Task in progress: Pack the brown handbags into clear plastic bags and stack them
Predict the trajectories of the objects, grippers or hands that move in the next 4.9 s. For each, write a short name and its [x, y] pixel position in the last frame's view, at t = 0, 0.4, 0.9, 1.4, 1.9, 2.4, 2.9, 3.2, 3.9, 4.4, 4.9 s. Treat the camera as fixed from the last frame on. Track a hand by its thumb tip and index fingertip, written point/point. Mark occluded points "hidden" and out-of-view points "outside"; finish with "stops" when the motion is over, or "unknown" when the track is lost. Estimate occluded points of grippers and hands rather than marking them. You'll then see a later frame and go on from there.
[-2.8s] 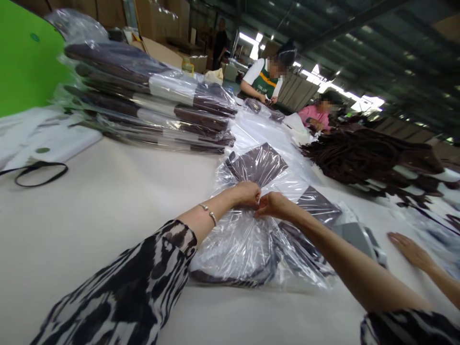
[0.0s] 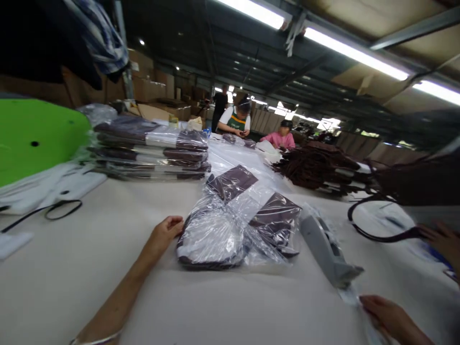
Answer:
brown handbags in clear plastic bag: [241, 217] [235, 214] [234, 216] [234, 216] [233, 215] [237, 216] [239, 214] [242, 223] [233, 239] [228, 245] [240, 241]
left hand: [188, 219]/[184, 218] [188, 225]/[187, 221] [187, 230]/[190, 223] [186, 230]/[190, 225] [186, 229]/[190, 224] [188, 226]/[188, 222] [193, 224]/[190, 221] [193, 240]/[193, 239] [208, 208]/[204, 197] [205, 194]/[196, 195] [220, 198]/[214, 201]
right hand: [347, 283]/[356, 292] [238, 218]/[241, 221] [232, 215]/[232, 211] [231, 217]/[231, 204] [220, 201]/[224, 189] [229, 198]/[231, 191] [254, 205]/[254, 197] [263, 237]/[265, 224] [274, 221]/[280, 213] [310, 231]/[306, 233] [309, 261]/[302, 270]

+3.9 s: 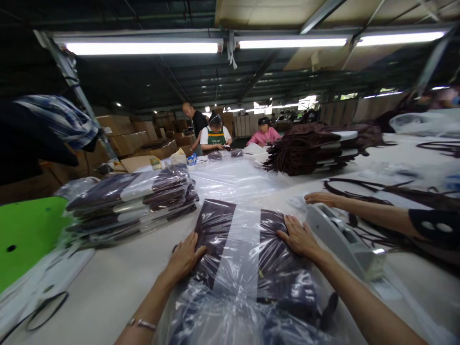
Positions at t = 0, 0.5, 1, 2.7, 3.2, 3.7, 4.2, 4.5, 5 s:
brown handbags in clear plastic bag: [241, 268] [239, 278] [243, 273] [228, 277] [223, 273] [220, 270] [228, 284] [231, 284] [232, 278]
left hand: [204, 244]/[199, 231] [197, 229]/[190, 232] [212, 228]/[208, 233] outside/[250, 337] unknown
right hand: [279, 229]/[284, 217] [317, 228]/[315, 232] [321, 272]/[321, 284] [284, 284]/[279, 249] unknown

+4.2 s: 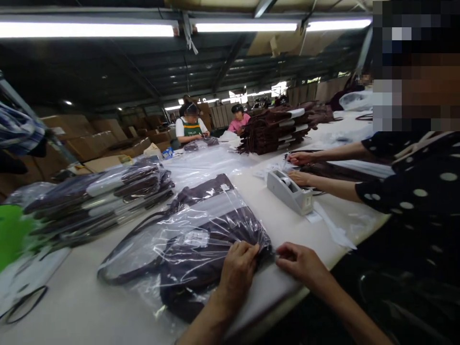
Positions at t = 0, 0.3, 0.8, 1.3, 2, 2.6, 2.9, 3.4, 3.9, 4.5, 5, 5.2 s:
brown handbags in clear plastic bag: [198, 240] [199, 238] [200, 235] [195, 238] [184, 244] [189, 240] [190, 238] [188, 241] [188, 242] [185, 243] [182, 246] [184, 246]
left hand: [255, 255]/[261, 246] [254, 253]/[260, 245] [258, 258]/[263, 247] [263, 272]/[263, 251] [247, 267]/[266, 278] [249, 246]/[252, 251] [248, 243]/[256, 248] [250, 246]/[249, 248] [251, 245]/[248, 246] [248, 244]/[252, 247] [246, 247]/[255, 251] [245, 248]/[254, 252]
right hand: [279, 259]/[278, 257] [270, 246]/[273, 246] [266, 240]/[268, 237] [259, 245]/[269, 245] [245, 242]/[254, 237] [252, 251]/[255, 239] [250, 247]/[254, 237] [300, 184]/[307, 187] unknown

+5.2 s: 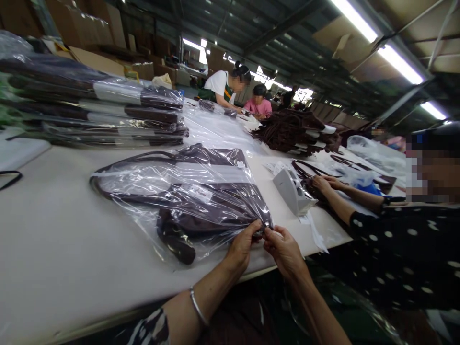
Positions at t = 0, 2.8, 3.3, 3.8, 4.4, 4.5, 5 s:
brown handbags in clear plastic bag: [196, 196] [205, 192] [212, 193] [211, 198] [209, 195] [208, 194] [211, 192]
left hand: [260, 220]/[263, 226] [165, 155]/[166, 145] [188, 238]/[188, 235] [209, 274]/[204, 258] [215, 242]/[202, 230] [211, 241]/[201, 230] [209, 238]/[212, 239]

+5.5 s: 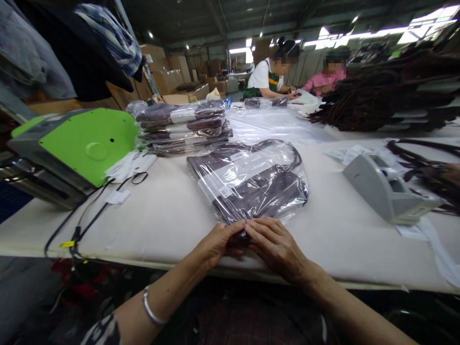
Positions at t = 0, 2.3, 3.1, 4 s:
brown handbags in clear plastic bag: [249, 182] [235, 181] [239, 182] [232, 183]
left hand: [244, 221]/[249, 229] [240, 219]/[237, 216] [253, 221]/[254, 225] [248, 220]/[251, 219]
right hand: [254, 241]/[244, 229] [439, 202]/[451, 212] [262, 224]/[270, 221] [255, 243]/[268, 241]

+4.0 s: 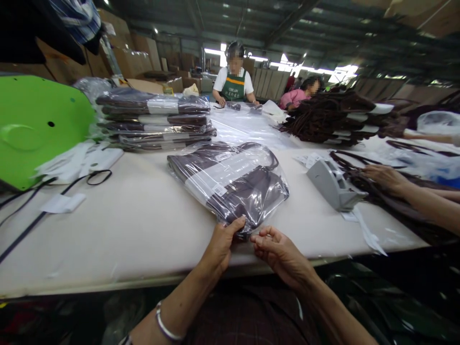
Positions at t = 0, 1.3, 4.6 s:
brown handbags in clear plastic bag: [229, 182] [247, 189] [167, 44]
left hand: [247, 217]/[246, 217] [315, 255]/[307, 245] outside/[68, 9]
right hand: [258, 238]/[264, 235] [300, 223]/[297, 213] [212, 49]/[210, 62]

